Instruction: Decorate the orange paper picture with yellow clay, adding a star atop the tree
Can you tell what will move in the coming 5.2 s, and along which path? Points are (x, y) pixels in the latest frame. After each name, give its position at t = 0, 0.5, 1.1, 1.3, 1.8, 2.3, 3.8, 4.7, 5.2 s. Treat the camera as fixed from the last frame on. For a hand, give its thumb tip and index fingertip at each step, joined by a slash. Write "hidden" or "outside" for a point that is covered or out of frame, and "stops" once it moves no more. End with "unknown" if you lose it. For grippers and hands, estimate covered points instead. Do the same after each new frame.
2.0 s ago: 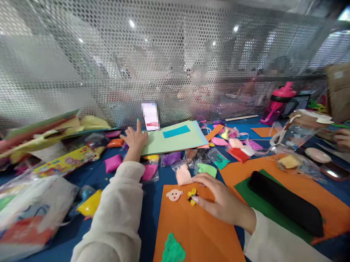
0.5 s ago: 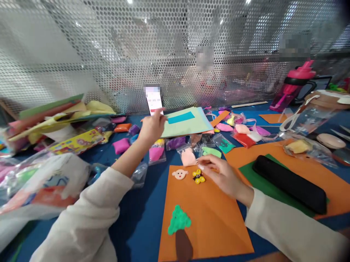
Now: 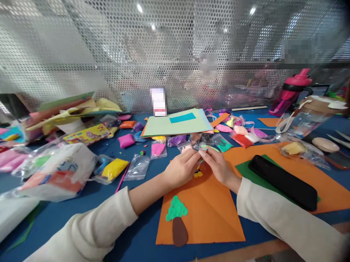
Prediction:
left hand: (200, 160)/(205, 155) (198, 161)/(201, 156) (188, 150)/(192, 146) (192, 157)/(198, 153) (193, 159)/(198, 158) (192, 155)/(196, 148) (195, 156)/(199, 152) (171, 173)/(176, 160) (193, 182)/(180, 177)
right hand: (201, 151)/(201, 159) (196, 159)/(195, 166) (208, 146)/(203, 158) (203, 149)/(194, 161) (199, 154)/(196, 164) (205, 148)/(193, 152) (203, 147)/(198, 158) (205, 147)/(207, 161) (198, 149)/(199, 163)

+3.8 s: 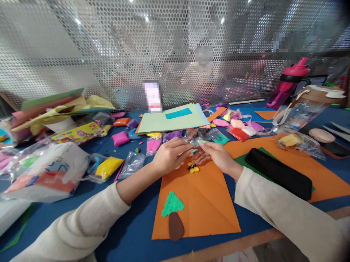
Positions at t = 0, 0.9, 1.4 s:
left hand: (191, 151)/(195, 147) (167, 169)/(172, 156) (189, 177)/(176, 173)
right hand: (198, 141)/(194, 153) (200, 141)/(203, 155) (193, 143)/(195, 158)

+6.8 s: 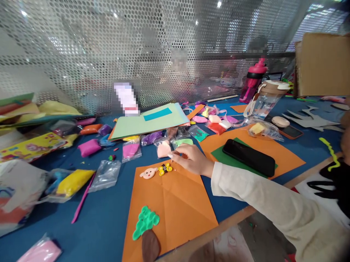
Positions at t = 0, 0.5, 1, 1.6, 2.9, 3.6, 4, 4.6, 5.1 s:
bag of light green clay: (184, 143) (184, 143) (184, 143) (184, 143) (184, 143) (184, 143) (184, 144) (165, 170) (165, 171)
right hand: (169, 157)/(178, 164) (174, 139)/(165, 158) (157, 150)/(160, 171) (154, 162)/(157, 174) (147, 187)/(140, 190) (175, 142)/(167, 139) (181, 151)/(182, 141) (162, 176)/(162, 164) (162, 177)/(162, 164)

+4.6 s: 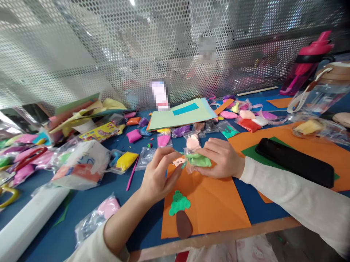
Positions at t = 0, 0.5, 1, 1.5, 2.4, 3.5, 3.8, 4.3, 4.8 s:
bag of light green clay: (199, 160) (200, 161) (209, 140) (214, 140) stops
bag of yellow clay: (126, 161) (126, 161) (129, 156) (143, 144) (193, 160) (193, 163) (175, 156) (151, 152) (146, 158)
left hand: (179, 163)/(183, 157) (178, 168)/(185, 162) (136, 150)/(133, 147) (150, 148)/(144, 134) (176, 159)/(181, 165) (184, 169)/(183, 176) (160, 155)/(162, 167) (147, 150)/(146, 158) (149, 145)/(150, 145)
right hand: (194, 165)/(195, 154) (194, 167)/(195, 154) (206, 142)/(211, 138) (196, 150)/(201, 143) (194, 159)/(200, 167) (191, 161)/(191, 165) (202, 141)/(194, 156) (192, 155)/(195, 162) (188, 160)/(189, 172)

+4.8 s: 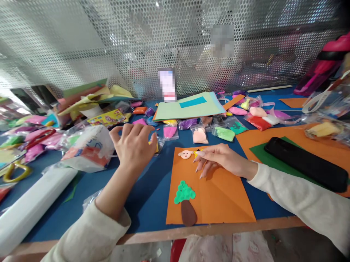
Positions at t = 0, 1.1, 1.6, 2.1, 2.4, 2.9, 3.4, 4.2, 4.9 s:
bag of yellow clay: (155, 146) (143, 149) stops
bag of brown clay: (206, 121) hidden (205, 128) (207, 128) (205, 129) (201, 122) (183, 134) (173, 148) (180, 145)
left hand: (157, 134)/(158, 134) (180, 152)/(188, 146) (181, 150)/(184, 148) (180, 150)/(183, 149) (178, 149)/(181, 147) (177, 147)/(180, 146) (176, 145)/(180, 143) (178, 147)/(173, 147) (170, 143)/(172, 144)
right hand: (198, 151)/(196, 164) (210, 128)/(197, 125) (211, 137)/(199, 131) (218, 133)/(201, 127) (213, 131)/(197, 126) (206, 123)/(198, 120) (184, 143)/(181, 133) (176, 151)/(169, 142) (176, 154)/(172, 149)

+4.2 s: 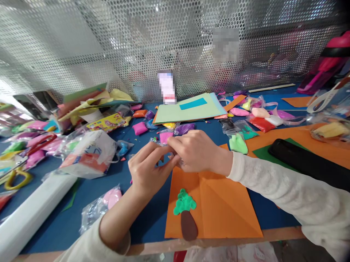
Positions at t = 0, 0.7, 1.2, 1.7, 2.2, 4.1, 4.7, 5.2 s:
bag of yellow clay: (141, 156) (141, 156) (141, 156) (141, 156) (141, 156) (150, 152) (153, 143) (183, 163)
bag of brown clay: (173, 153) (180, 150) (183, 151) (185, 151) (182, 155) (212, 124) stops
left hand: (178, 152)/(173, 153) (170, 149)/(171, 149) (162, 142)/(161, 142) (165, 145)/(164, 152) (162, 144)/(164, 150) (153, 156)/(150, 146) (153, 152)/(153, 134) (184, 168)/(190, 146)
right hand: (176, 156)/(169, 147) (176, 160)/(171, 154) (168, 137)/(180, 150) (170, 137)/(172, 143) (172, 139)/(174, 147) unknown

